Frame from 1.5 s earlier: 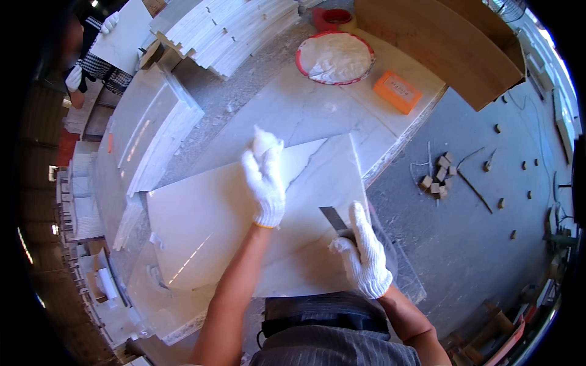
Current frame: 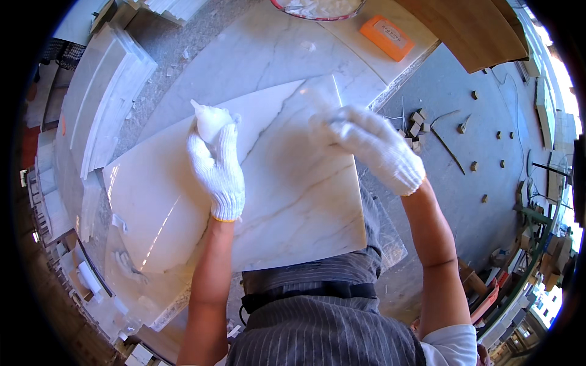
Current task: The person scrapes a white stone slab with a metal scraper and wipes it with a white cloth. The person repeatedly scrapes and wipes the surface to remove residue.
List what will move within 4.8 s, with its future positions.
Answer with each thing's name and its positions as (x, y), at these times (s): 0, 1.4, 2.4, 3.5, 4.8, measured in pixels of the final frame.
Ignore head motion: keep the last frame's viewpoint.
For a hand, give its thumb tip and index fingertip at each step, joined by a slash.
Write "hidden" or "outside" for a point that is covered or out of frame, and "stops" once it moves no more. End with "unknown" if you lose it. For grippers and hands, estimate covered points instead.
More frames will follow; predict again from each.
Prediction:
metal scraper blade: (328, 119) (316, 95) (316, 102) (421, 113) (335, 19)
left hand: (228, 124)/(208, 113) (224, 129)/(202, 117) (224, 129)/(202, 118) (230, 130)/(210, 116) (232, 136)/(211, 122)
right hand: (338, 128)/(328, 122) (352, 92)/(328, 84) (352, 94)/(327, 88) (427, 134)/(429, 124) (362, 24)/(357, 20)

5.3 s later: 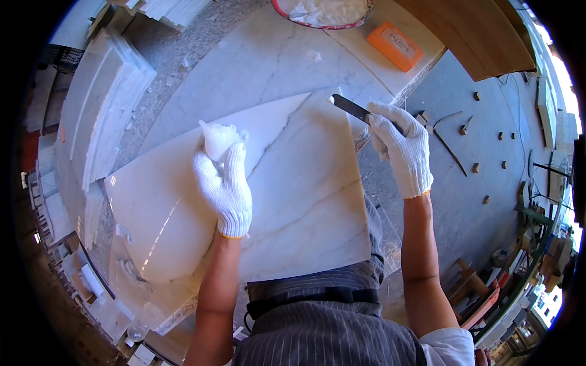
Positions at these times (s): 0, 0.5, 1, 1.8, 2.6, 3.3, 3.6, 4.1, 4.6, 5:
white marble slab: (252, 190) (252, 190) (252, 190) (252, 190) (252, 190) (252, 190) (252, 190) (252, 190) (252, 190) (232, 197)
metal scraper blade: (352, 108) (349, 104) (366, 3) (433, 126) (317, 92) (298, 107) (301, 96) (409, 84) (461, 109) (418, 178)
white plastic squeeze bottle: (218, 140) (219, 138) (230, 143) (361, 139) (232, 137) (230, 140) (231, 137) (223, 140) (184, 158) (179, 207)
left hand: (235, 143)/(215, 130) (237, 143)/(213, 129) (246, 151)/(224, 135) (365, 156)/(369, 128) (249, 144)/(228, 128) (246, 147)/(227, 133) (248, 145)/(228, 131) (242, 145)/(224, 130) (200, 162)/(187, 150) (194, 212)/(181, 201)
right hand: (376, 116)/(371, 108) (371, 113)/(367, 103) (399, 19)/(404, 6) (433, 153)/(421, 140) (347, 108)/(332, 90) (336, 116)/(315, 99) (339, 100)/(320, 86) (405, 120)/(390, 112) (449, 127)/(442, 115) (412, 199)/(406, 186)

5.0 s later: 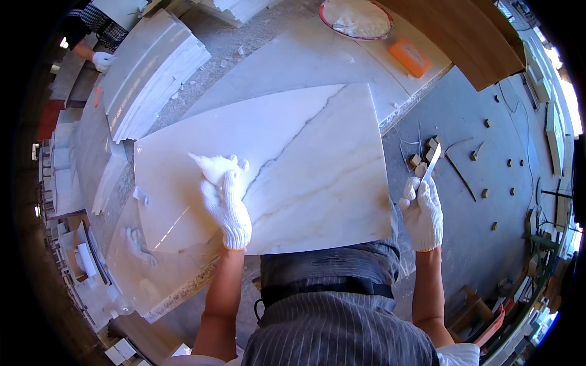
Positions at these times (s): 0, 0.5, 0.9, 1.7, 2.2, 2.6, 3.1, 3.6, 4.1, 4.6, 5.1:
white marble slab: (266, 169) (268, 174) (275, 177) (265, 158) (276, 144) (276, 143) (266, 146) (251, 152) (245, 155) (235, 163) (231, 162)
metal scraper blade: (431, 163) (444, 169) (430, 161) (401, 145) (419, 156) (355, 218) (353, 122) (369, 71) (206, 88) (302, 103) (409, 137)
white plastic squeeze bottle: (214, 167) (400, 245) (183, 217) (210, 223) (218, 220) (212, 221) (214, 218) (195, 216) (169, 239) (145, 258) (148, 237)
left hand: (228, 173)/(216, 163) (395, 253)/(403, 227) (199, 222)/(185, 206) (220, 223)/(198, 216) (232, 220)/(210, 212) (223, 222)/(205, 209) (227, 220)/(205, 209) (209, 217)/(198, 211) (183, 233)/(171, 228) (155, 249)/(149, 245) (155, 233)/(144, 235)
right hand: (427, 182)/(421, 171) (436, 180)/(427, 172) (395, 218)/(392, 212) (396, 165)/(385, 162) (419, 175)/(406, 171) (363, 230)/(354, 230) (353, 151)/(341, 144) (365, 96)/(357, 93) (212, 110)/(212, 105) (317, 125)/(313, 117) (408, 153)/(398, 150)

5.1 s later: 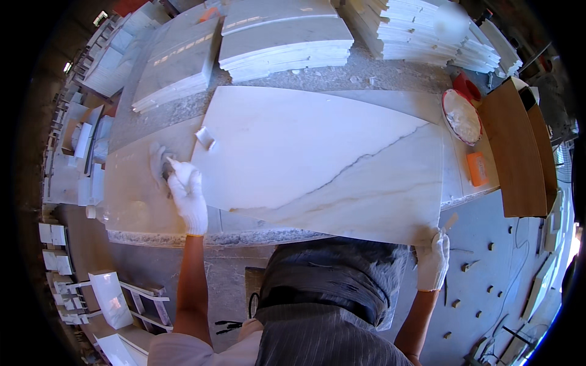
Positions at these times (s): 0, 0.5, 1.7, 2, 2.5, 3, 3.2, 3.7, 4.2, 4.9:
white marble slab: (320, 163) (323, 161) (331, 174) (334, 173) (336, 168) (358, 170) (361, 170) (361, 170) (348, 170) (334, 169)
metal scraper blade: (449, 223) (445, 215) (369, 122) (385, 77) (254, 213) (474, 154) (473, 137) (460, 133) (461, 136) (422, 147)
white plastic squeeze bottle: (183, 171) (182, 163) (190, 163) (215, 198) (202, 204) (212, 180) (223, 179) (224, 176) (228, 179) (231, 181)
left hand: (195, 172)/(180, 166) (195, 166)/(182, 159) (209, 166)/(196, 155) (229, 200)/(217, 191) (218, 205)/(210, 195) (230, 181)/(220, 173) (239, 179)/(223, 170) (239, 181)/(225, 168) (241, 183)/(226, 171) (245, 180)/(230, 172)
right hand: (442, 234)/(435, 229) (438, 226)/(432, 221) (370, 146)/(357, 141) (378, 101)/(381, 99) (280, 229)/(271, 222) (478, 174)/(481, 162) (481, 152)/(481, 143) (470, 142)/(467, 137) (470, 146)/(466, 141) (438, 158)/(431, 151)

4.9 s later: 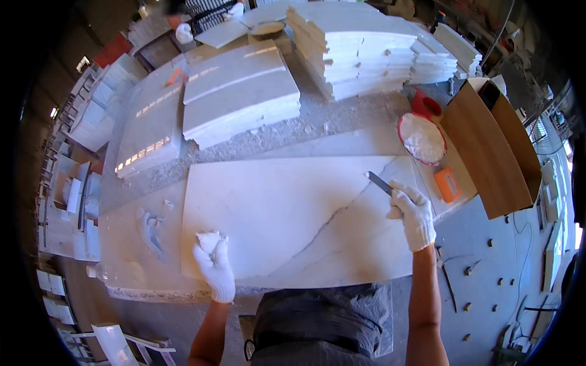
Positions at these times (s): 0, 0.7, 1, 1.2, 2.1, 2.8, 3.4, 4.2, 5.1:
metal scraper blade: (380, 183) (311, 226) (309, 212) (304, 212) (304, 227) (296, 212) (293, 207) (295, 205) (299, 218)
right hand: (397, 191)/(391, 184) (329, 233)/(326, 225) (324, 222)/(324, 211) (321, 223)/(320, 211) (320, 245)/(312, 223) (309, 227)/(305, 210) (309, 224)/(301, 208) (315, 227)/(305, 208) (320, 236)/(306, 214)

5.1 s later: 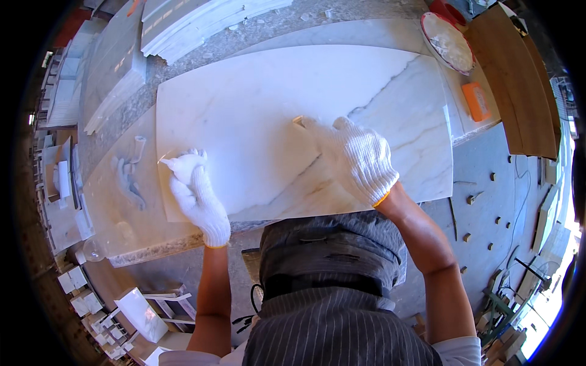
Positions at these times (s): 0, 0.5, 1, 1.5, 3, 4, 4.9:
metal scraper blade: (302, 123) (302, 127) (304, 146) (305, 145) (305, 145) (305, 145) (322, 168)
white plastic squeeze bottle: (184, 167) (192, 160) (240, 118) (246, 117) (250, 116) (250, 116) (192, 136)
left hand: (199, 168)/(185, 157) (206, 162)/(192, 149) (237, 126)/(232, 103) (241, 128)/(242, 102) (239, 125)/(243, 103) (238, 127)/(244, 103) (209, 132)/(192, 125)
right hand: (331, 146)/(312, 116) (330, 152)/(314, 125) (320, 177)/(320, 146) (321, 173)/(320, 146) (320, 176)/(321, 147) (320, 176)/(320, 145) (339, 186)/(337, 153)

